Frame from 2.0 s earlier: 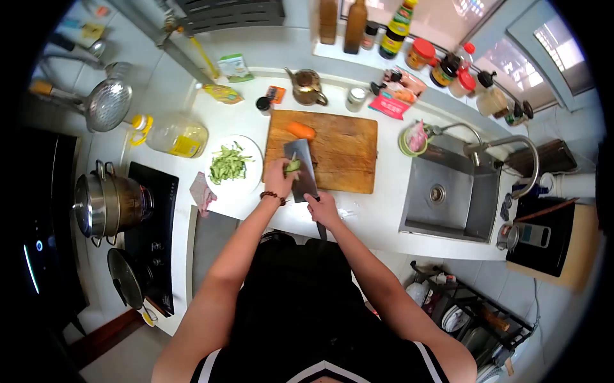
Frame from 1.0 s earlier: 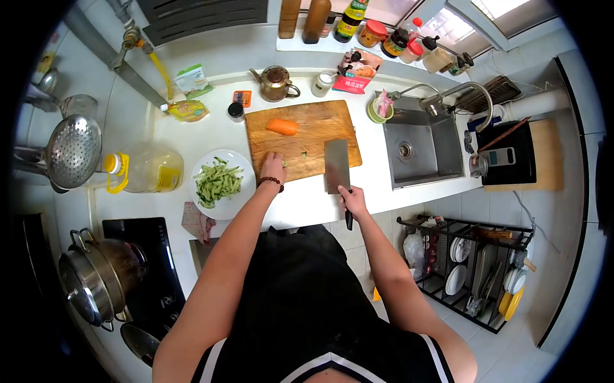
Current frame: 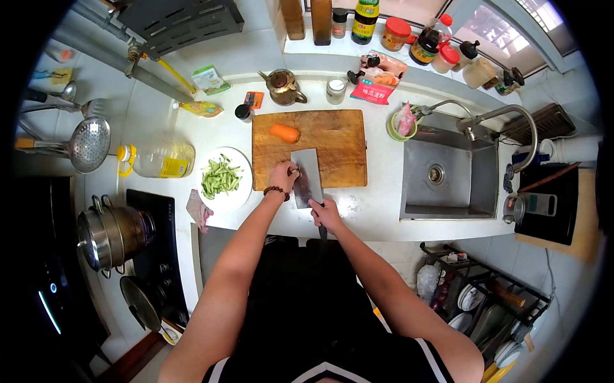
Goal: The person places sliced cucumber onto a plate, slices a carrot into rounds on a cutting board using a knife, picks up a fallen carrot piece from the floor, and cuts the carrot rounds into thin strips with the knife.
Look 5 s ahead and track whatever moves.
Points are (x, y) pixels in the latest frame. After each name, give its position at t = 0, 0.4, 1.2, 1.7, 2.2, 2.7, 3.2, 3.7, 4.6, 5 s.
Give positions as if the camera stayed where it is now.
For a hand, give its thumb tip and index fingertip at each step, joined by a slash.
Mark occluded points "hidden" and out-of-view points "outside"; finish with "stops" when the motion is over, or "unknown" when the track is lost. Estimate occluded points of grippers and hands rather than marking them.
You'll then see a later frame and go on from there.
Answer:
steel cleaver with black handle: (309, 188) (360, 226) (380, 376) (398, 359) (421, 298) (383, 249) (371, 208) (325, 163) (310, 165) (311, 166)
orange carrot: (284, 133) (284, 133) (284, 133) (284, 133) (284, 133) (281, 130) (307, 168) (304, 164) (304, 165) hidden
left hand: (296, 174)/(293, 169) (352, 205)/(351, 198) (412, 344)/(413, 340) (392, 305)/(391, 303) (326, 243)/(324, 239) (296, 123)/(271, 128) (309, 178)/(304, 161) (312, 166)/(309, 160) stops
right hand: (310, 201)/(312, 206) (353, 245)/(348, 255) (372, 377)/(367, 377) (389, 363)/(384, 364) (412, 312)/(409, 314) (377, 268)/(376, 274) (370, 230)/(374, 234) (329, 187)/(332, 181) (316, 200)/(322, 184) (315, 201)/(322, 185)

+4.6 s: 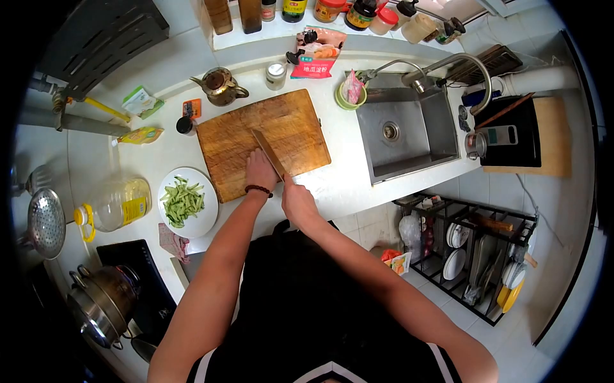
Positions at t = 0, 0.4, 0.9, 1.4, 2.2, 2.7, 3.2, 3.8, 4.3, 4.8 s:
steel cleaver with black handle: (272, 160) (274, 161) (274, 159) (272, 152) (273, 157) (273, 157) (274, 157) (276, 159) (274, 156) (280, 150)
right hand: (289, 194)/(290, 175) (289, 195)/(291, 177) (289, 188)/(290, 178) (289, 178)/(288, 176) (290, 184)/(291, 182) (289, 179)/(288, 176) (291, 184)/(291, 182) (292, 185)/(292, 183) (289, 175)/(291, 178) (292, 174)/(290, 173)

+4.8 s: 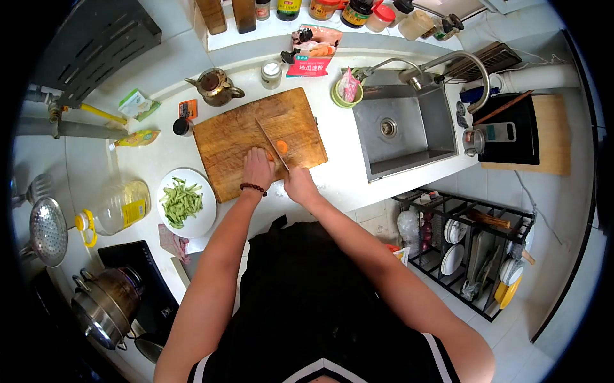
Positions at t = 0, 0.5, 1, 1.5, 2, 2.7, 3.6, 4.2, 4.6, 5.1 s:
steel cleaver with black handle: (276, 150) (273, 161) (272, 160) (274, 149) (266, 157) (267, 154) (267, 155) (264, 154) (271, 155) (264, 159)
right hand: (289, 174)/(287, 173) (287, 182)/(286, 180) (287, 180)/(286, 178) (287, 174)/(286, 173) (285, 182)/(285, 180) (284, 177)/(284, 175) (284, 181)/(286, 182) (284, 180)/(286, 181) (286, 179)/(289, 179) (281, 184)/(284, 187)

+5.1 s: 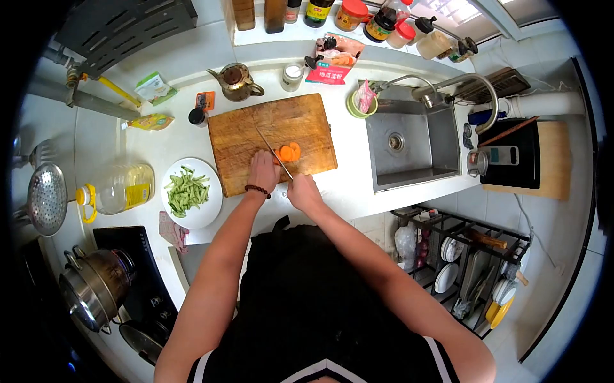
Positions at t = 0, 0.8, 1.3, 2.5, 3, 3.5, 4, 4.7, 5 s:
right hand: (292, 184)/(295, 187) (293, 181)/(295, 184) (292, 179)/(295, 181) (290, 173)/(292, 173) (287, 184)/(289, 185) (289, 183)/(290, 182) (287, 173)/(290, 173) (287, 183)/(289, 185) (289, 185)/(291, 186)

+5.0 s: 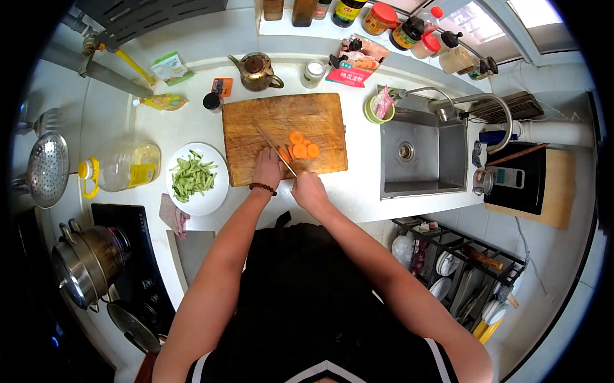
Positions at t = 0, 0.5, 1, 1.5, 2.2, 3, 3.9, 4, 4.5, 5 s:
right hand: (298, 182)/(300, 184) (298, 182)/(300, 181) (294, 170)/(298, 172) (296, 182)/(298, 183) (296, 175)/(299, 177) (296, 180)/(298, 182) (292, 174)/(295, 174) (294, 173)/(298, 173) (296, 180)/(298, 180) (291, 179)/(295, 181)

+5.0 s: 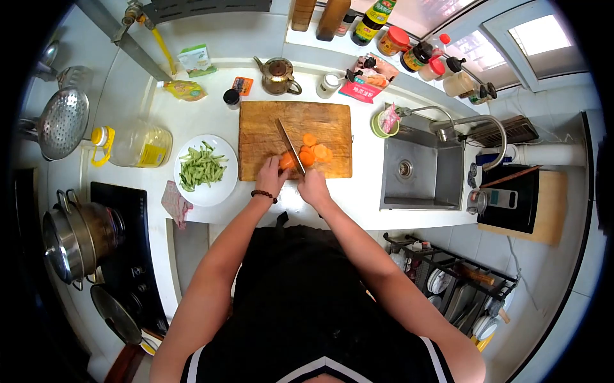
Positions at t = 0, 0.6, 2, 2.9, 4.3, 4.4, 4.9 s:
steel cleaver with black handle: (294, 151) (294, 155) (290, 151) (292, 153) (285, 152) (281, 153) (286, 161)
orange carrot: (287, 161) (286, 160) (286, 160) (286, 160) (276, 154) (276, 156) (282, 161)
left hand: (287, 171)/(280, 160) (285, 170)/(281, 160) (283, 169)/(280, 155) (281, 170)/(279, 156) (275, 158)/(274, 149) (276, 159)/(276, 150) (284, 167)/(285, 160)
right hand: (301, 178)/(304, 180) (303, 177)/(304, 178) (300, 174)/(303, 176) (304, 177)/(307, 180) (292, 180)/(294, 183) (290, 182)/(292, 184) (295, 192)/(296, 193)

